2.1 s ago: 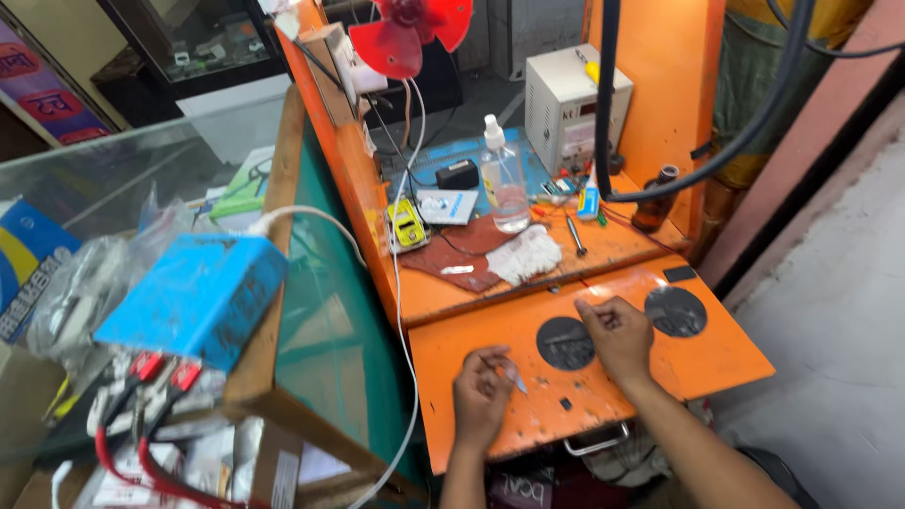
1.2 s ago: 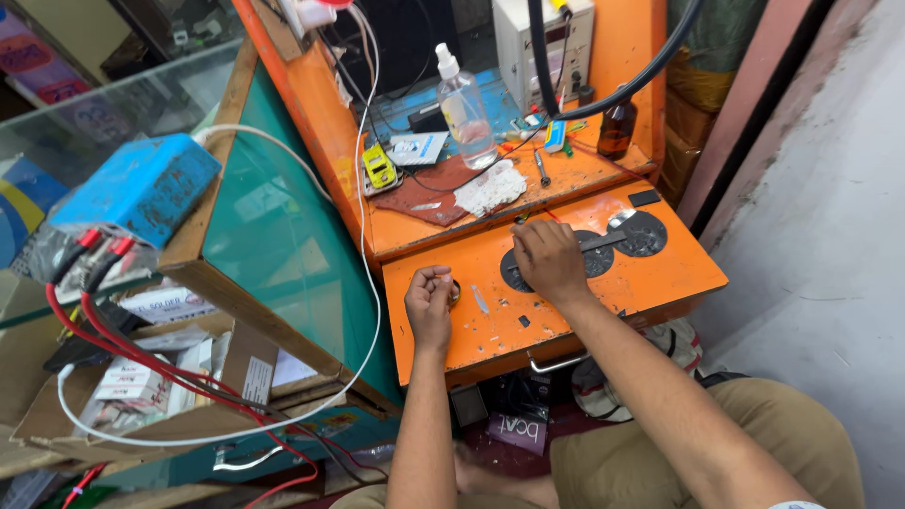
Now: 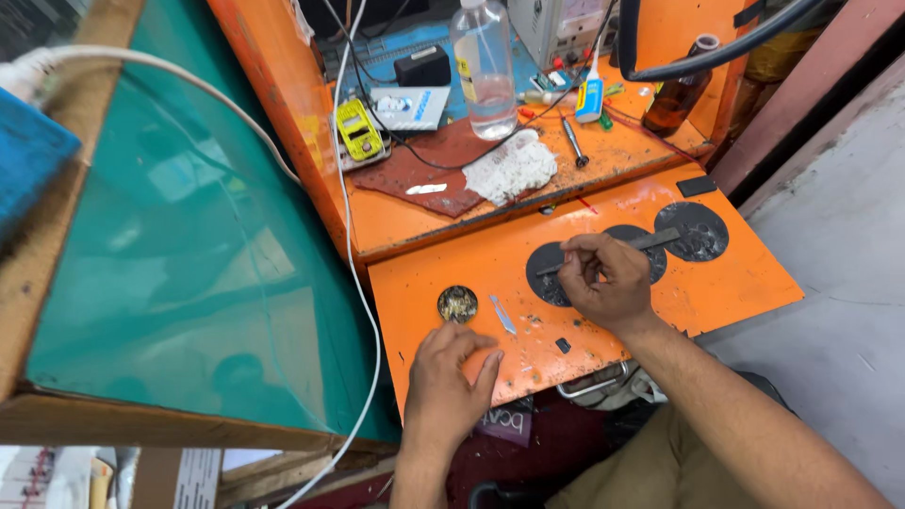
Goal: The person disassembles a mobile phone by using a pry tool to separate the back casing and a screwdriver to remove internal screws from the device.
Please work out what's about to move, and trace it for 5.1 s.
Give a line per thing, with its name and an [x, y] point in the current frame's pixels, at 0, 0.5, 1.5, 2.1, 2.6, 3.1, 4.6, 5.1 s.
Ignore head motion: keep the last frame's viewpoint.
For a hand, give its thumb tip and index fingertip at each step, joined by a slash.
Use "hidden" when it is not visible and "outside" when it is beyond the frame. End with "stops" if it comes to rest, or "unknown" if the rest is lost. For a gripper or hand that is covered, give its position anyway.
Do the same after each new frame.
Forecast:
slim metal screwdriver: [573, 140] [573, 140] [573, 140] [573, 140] [573, 140] [578, 137] [560, 131] [578, 119]
left hand: [497, 356]/[487, 347] [500, 350]/[487, 348] [494, 364]/[493, 343] [460, 348]/[446, 343] [462, 352]/[443, 345] [468, 350]/[444, 340] [456, 354]/[437, 327] [459, 353]/[440, 328]
right hand: [570, 254]/[568, 247] [563, 296]/[564, 293] [559, 290]/[566, 293] [465, 254]/[481, 250] [575, 126]/[585, 117] [581, 133]/[590, 129] [574, 116]/[583, 106] [574, 116]/[582, 95]

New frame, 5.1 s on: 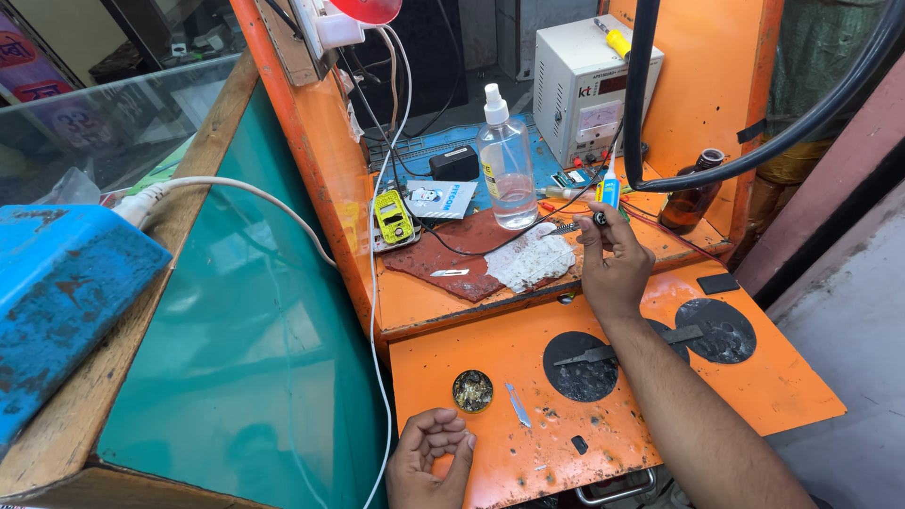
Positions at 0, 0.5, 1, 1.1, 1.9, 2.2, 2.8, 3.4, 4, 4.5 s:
slim metal screwdriver: [591, 218] [583, 221] [590, 223] [589, 225] [588, 229] [579, 235] [580, 235] stops
left hand: [467, 440]/[450, 411] [468, 439]/[453, 412] [473, 443]/[462, 423] [473, 443]/[462, 424] [474, 442]/[464, 426] [475, 441]/[464, 425] [476, 443]/[465, 427] stops
right hand: [582, 221]/[589, 203] [571, 227]/[584, 200] [566, 229]/[572, 225] [568, 228]/[573, 225] [565, 232]/[570, 230] stops

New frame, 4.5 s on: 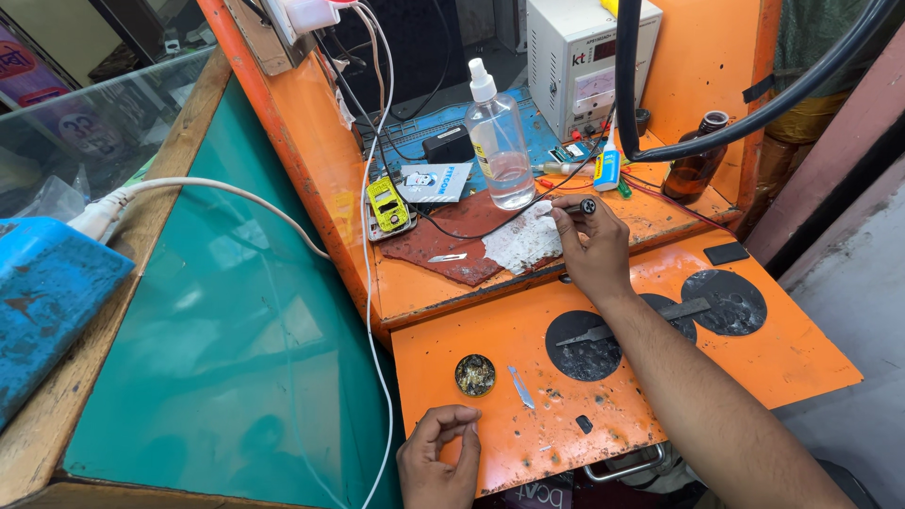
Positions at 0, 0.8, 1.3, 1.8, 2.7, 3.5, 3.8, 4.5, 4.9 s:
slim metal screwdriver: [575, 209] [589, 213] stops
black pry tool with metal tips: hidden hidden hidden hidden [565, 288] [546, 319] [543, 317] [564, 321] [534, 291]
left hand: [470, 426]/[469, 418] [422, 428]/[448, 417] [446, 420]/[454, 413] [444, 430]/[457, 416] [446, 433]/[461, 418] [445, 442]/[466, 420] [447, 443]/[465, 417] stops
right hand: [556, 212]/[557, 208] [579, 217]/[596, 194] [551, 225]/[554, 220] [560, 325]/[569, 288] [536, 344]/[555, 292] [553, 317]/[524, 299] [556, 310]/[523, 297] [562, 371]/[554, 363] [531, 331]/[522, 327]

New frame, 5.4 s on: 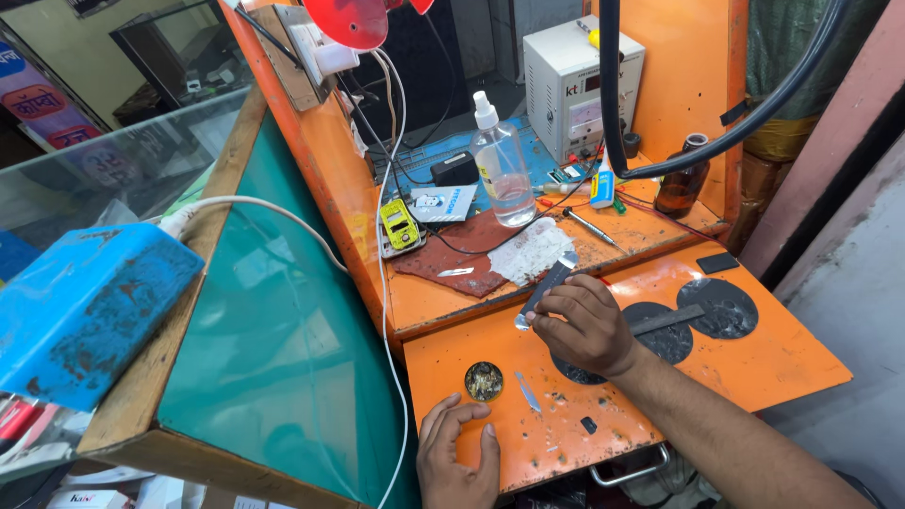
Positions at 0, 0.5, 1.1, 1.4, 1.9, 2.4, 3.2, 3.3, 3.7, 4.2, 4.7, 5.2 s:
black pry tool with metal tips: [546, 290] [526, 344] [533, 374] [520, 388] [522, 377] [533, 362] [562, 291] [570, 280] [606, 262] [594, 263] stops
small round tin of screws: [484, 380] [484, 380] [484, 380] [484, 380] [484, 380] [484, 380] [484, 380] [484, 380] [488, 375] [486, 375] [479, 374] [465, 369]
small silver scalpel blade: [527, 393] [527, 393] [527, 393] [527, 393] [527, 393] [527, 393] [527, 393] [527, 393] [502, 354] [491, 351] stops
left hand: [488, 429]/[483, 417] [517, 394]/[514, 388] [503, 399]/[506, 394] [504, 402]/[504, 400] [498, 394]/[500, 383] [502, 391]/[504, 385] [499, 408]/[465, 348] [500, 401]/[475, 352] [537, 414]/[511, 371] [520, 398]/[469, 351] [494, 392]/[458, 355] [464, 401]/[454, 348]
right hand: [529, 314]/[537, 320] [523, 368]/[529, 375] [522, 396]/[534, 375] [517, 399]/[523, 384] [519, 387]/[535, 371] [522, 374]/[540, 371] [550, 296]/[546, 320] [552, 290]/[551, 310] [578, 267]/[580, 281] [568, 271]/[572, 288] stops

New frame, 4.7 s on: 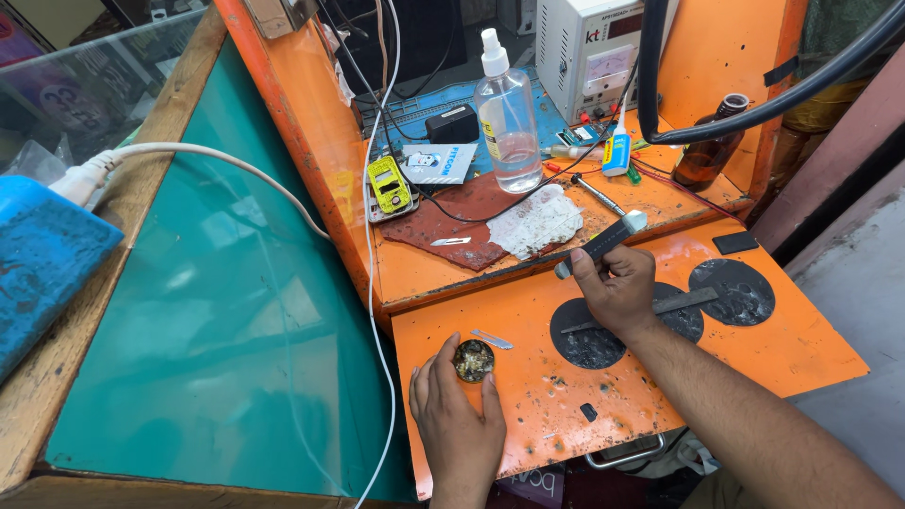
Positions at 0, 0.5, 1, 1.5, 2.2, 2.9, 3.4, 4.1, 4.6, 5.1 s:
black pry tool with metal tips: [601, 243] [599, 245] [598, 246] [577, 234] [509, 340] [496, 349] [485, 335] [491, 336] [504, 344] [501, 343]
small round tin of screws: [474, 361] [458, 356] [457, 358] [462, 361] [451, 355] stops
left hand: [489, 381]/[450, 340] [456, 390]/[447, 332] [471, 396]/[452, 341] [479, 398]/[462, 343] [508, 391]/[478, 352] [483, 374]/[474, 365] [470, 371]/[464, 365] [471, 371]/[467, 361] [485, 375]/[478, 366] [486, 376]/[478, 363]
right hand: [576, 254]/[577, 269] [573, 256]/[577, 273] [572, 256]/[575, 271] [563, 259]/[574, 252] [522, 331]/[503, 326] [515, 342]/[523, 341] [618, 226]/[628, 233] [615, 225]/[618, 231] [535, 324]/[544, 319] [526, 323]/[545, 318]

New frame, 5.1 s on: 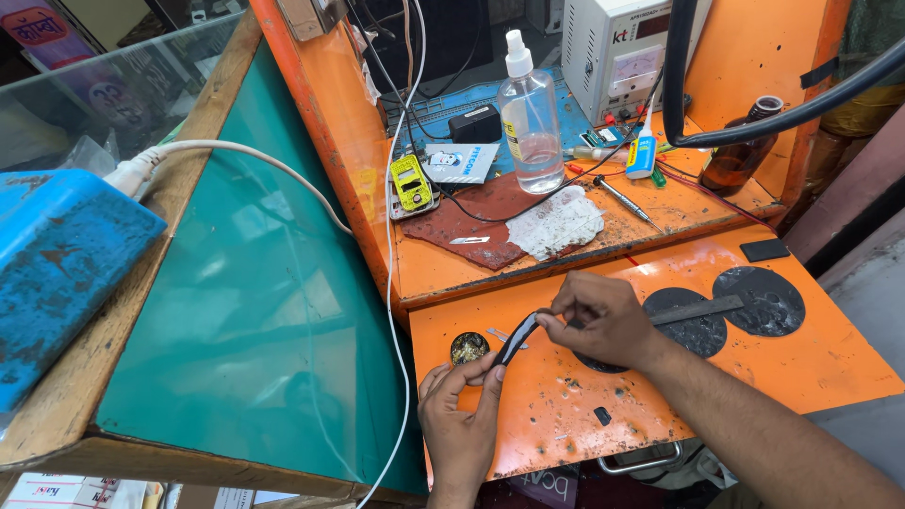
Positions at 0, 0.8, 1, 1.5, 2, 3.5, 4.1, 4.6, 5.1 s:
black pry tool with metal tips: [518, 339] [529, 329] [532, 343] [544, 357] [542, 348] hidden hidden [533, 385] [498, 407]
pale yellow smartphone: hidden hidden hidden hidden hidden hidden [455, 199] [529, 331] [510, 367]
left hand: [501, 371]/[494, 358] [499, 369]/[495, 368] [501, 373]/[496, 375] [515, 386]/[512, 387] [507, 380]/[508, 370] unknown
right hand: [543, 320]/[563, 316] [554, 315]/[562, 316] [553, 330]/[555, 327] [557, 340]/[554, 342] [553, 347]/[545, 339] unknown

